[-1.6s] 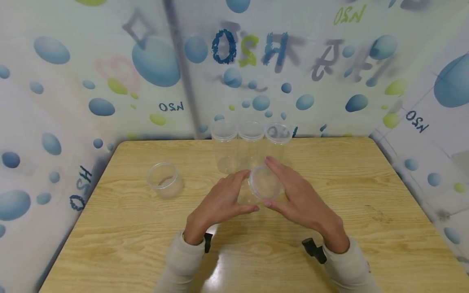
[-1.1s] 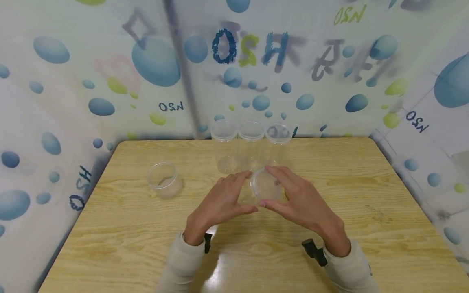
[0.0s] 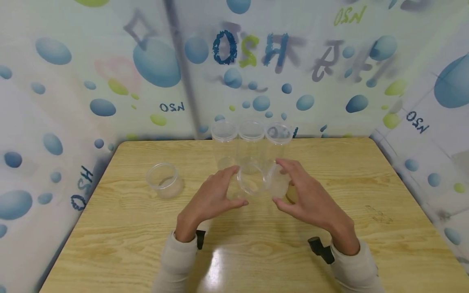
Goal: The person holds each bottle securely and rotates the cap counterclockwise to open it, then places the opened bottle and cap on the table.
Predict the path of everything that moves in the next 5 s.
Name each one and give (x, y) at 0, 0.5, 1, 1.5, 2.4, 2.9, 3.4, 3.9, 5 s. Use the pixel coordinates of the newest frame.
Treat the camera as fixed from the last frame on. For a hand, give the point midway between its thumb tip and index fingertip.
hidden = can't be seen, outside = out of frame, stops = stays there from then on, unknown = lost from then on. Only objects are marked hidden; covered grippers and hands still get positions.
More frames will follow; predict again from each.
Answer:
tall clear plastic jar: (240, 186) (220, 174) (203, 159) (191, 152) (190, 156) stops
clear plastic lid: (277, 181) (287, 174) (305, 173) (313, 169) (323, 179) stops
tall clear plastic jar: (226, 149) (226, 149) (226, 149) (226, 149) (226, 149) (226, 149) (226, 149) (227, 149) (232, 170)
clear plastic lid: (225, 129) (225, 129) (225, 129) (225, 129) (225, 129) (225, 129) (225, 129) (224, 130) (234, 147)
left hand: (239, 184) (220, 170) (200, 153) (187, 145) (182, 148) (204, 145) (219, 153) (219, 145) (229, 163)
right hand: (271, 181) (281, 174) (301, 172) (313, 169) (320, 179) (318, 184) (318, 184) (318, 183) (324, 173)

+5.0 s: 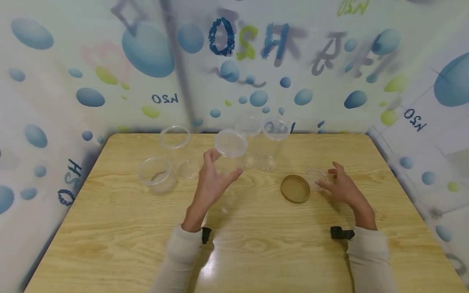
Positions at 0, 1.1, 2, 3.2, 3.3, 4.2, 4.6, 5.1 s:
tall clear plastic jar: (228, 168) (244, 176) (249, 181) (248, 182) (249, 182) (246, 184) (245, 187) (247, 181)
clear plastic lid: (231, 143) (252, 156) (262, 164) (262, 166) (262, 166) (259, 169) (259, 173) (259, 164)
left hand: (225, 160) (245, 171) (254, 177) (252, 177) (253, 177) (254, 182) (254, 185) (251, 175)
right hand: (321, 170) (260, 158) (252, 163) (256, 162) (255, 164) (252, 171) (252, 175) (255, 167)

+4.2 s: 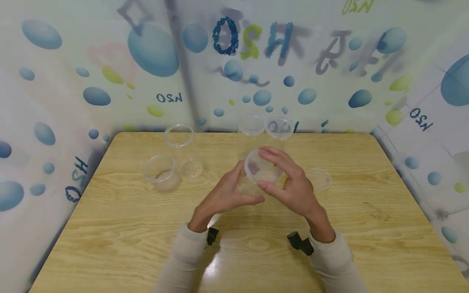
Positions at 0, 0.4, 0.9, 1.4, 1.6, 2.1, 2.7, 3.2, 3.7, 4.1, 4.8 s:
right hand: (255, 169) (255, 174) (258, 166) (257, 166) (258, 167) (261, 167) (261, 165) (259, 167) (259, 169) (260, 170) (266, 159)

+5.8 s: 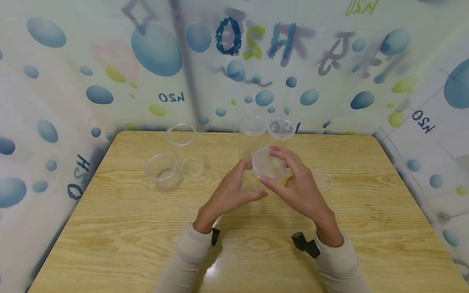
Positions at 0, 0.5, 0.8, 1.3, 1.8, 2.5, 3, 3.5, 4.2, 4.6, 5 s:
tall clear plastic jar: (254, 180) (254, 181) (254, 180) (255, 181) (254, 181) (253, 178) (243, 175) (228, 172) (213, 171) (208, 171) (201, 172)
clear plastic lid: (269, 164) (270, 166) (270, 164) (272, 164) (272, 166) (272, 165) (274, 164) (279, 163) (290, 159) (294, 160) (296, 162)
left hand: (258, 176) (259, 177) (259, 177) (260, 178) (258, 178) (257, 176) (243, 170) (226, 166) (210, 170) (206, 173) (198, 171)
right hand: (262, 166) (264, 167) (266, 163) (263, 165) (264, 166) (264, 163) (268, 160) (273, 161) (287, 156) (289, 156) (291, 160)

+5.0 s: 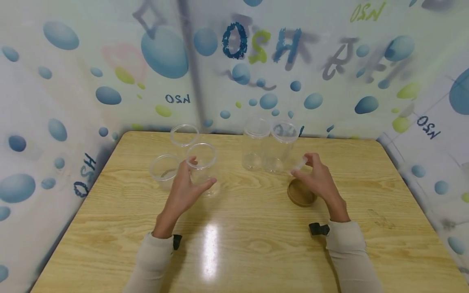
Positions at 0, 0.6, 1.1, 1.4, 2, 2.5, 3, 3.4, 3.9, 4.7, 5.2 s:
tall clear plastic jar: (205, 173) (196, 169) stops
tall clear plastic jar: (254, 146) (254, 146) (254, 146) (254, 146) (256, 148) (255, 147) (252, 153) (244, 162) (241, 172) (240, 175) (241, 176)
clear plastic lid: (257, 128) (257, 128) (257, 128) (257, 128) (258, 128) (258, 128) (255, 134) (248, 141) (247, 149) (247, 153) (249, 155)
left hand: (202, 172) (185, 165) (195, 166) (229, 166) (249, 143) (254, 140) (251, 146) (244, 153) (241, 160) (239, 164) (242, 165)
right hand: (295, 163) (297, 162) (298, 166) (297, 166) (299, 167) (301, 167) (302, 166) (303, 167) (301, 168) (299, 170) (302, 163)

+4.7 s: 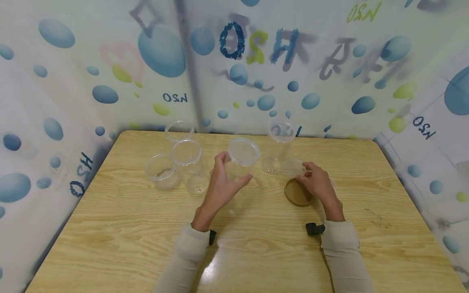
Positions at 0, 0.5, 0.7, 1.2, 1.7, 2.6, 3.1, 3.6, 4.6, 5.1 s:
tall clear plastic jar: (237, 174) (238, 176) (241, 177) (247, 180) (250, 184) (246, 189) (243, 195) (243, 191) (242, 192) (242, 197)
clear plastic lid: (244, 152) (246, 154) (250, 155) (258, 161) (266, 169) (265, 179) (262, 189) (262, 184) (262, 187) (262, 193)
left hand: (236, 163) (239, 165) (242, 167) (247, 171) (253, 177) (254, 182) (254, 194) (250, 188) (249, 189) (251, 195)
right hand: (296, 170) (299, 162) (304, 153) (275, 159) (258, 168) (253, 180) (250, 194) (254, 182) (254, 188) (254, 194)

